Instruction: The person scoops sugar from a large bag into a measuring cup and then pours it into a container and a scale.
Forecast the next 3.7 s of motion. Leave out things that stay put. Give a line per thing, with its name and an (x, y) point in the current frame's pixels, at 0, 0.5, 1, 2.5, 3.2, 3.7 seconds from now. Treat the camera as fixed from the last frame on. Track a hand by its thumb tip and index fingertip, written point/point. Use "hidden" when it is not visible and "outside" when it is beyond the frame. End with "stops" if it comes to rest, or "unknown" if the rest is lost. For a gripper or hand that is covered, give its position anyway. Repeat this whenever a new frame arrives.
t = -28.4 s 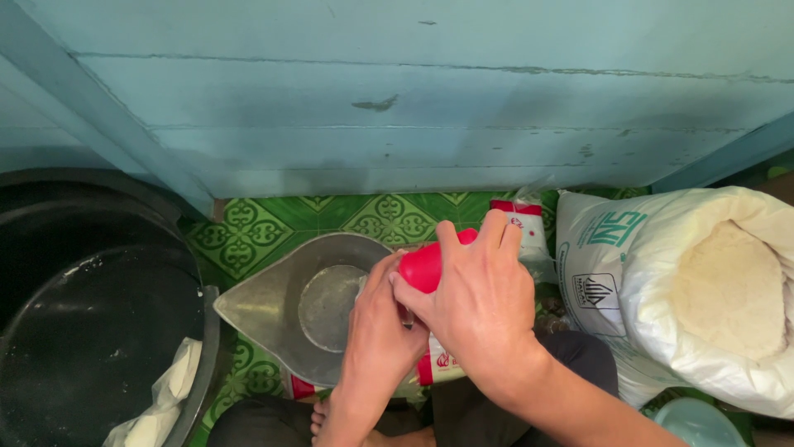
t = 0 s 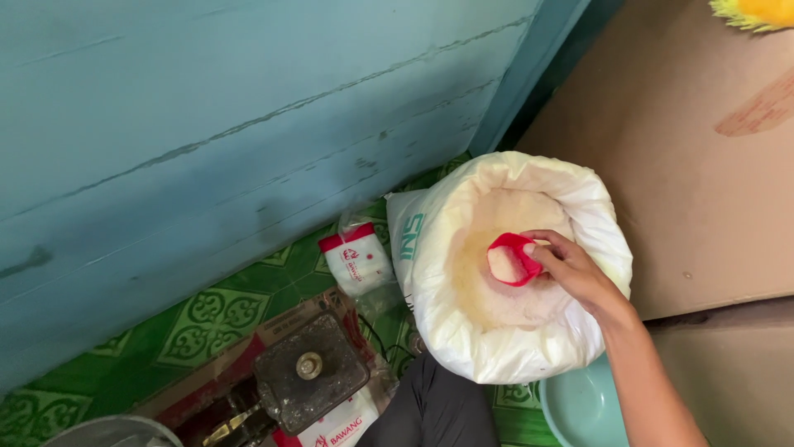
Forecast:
red plastic measuring cup: (515, 260) (523, 259) (420, 324) outside outside outside
right hand: (527, 248)/(521, 236) (544, 246)/(529, 234) (437, 304)/(413, 283) outside/(155, 402) outside/(142, 413) outside/(140, 416)

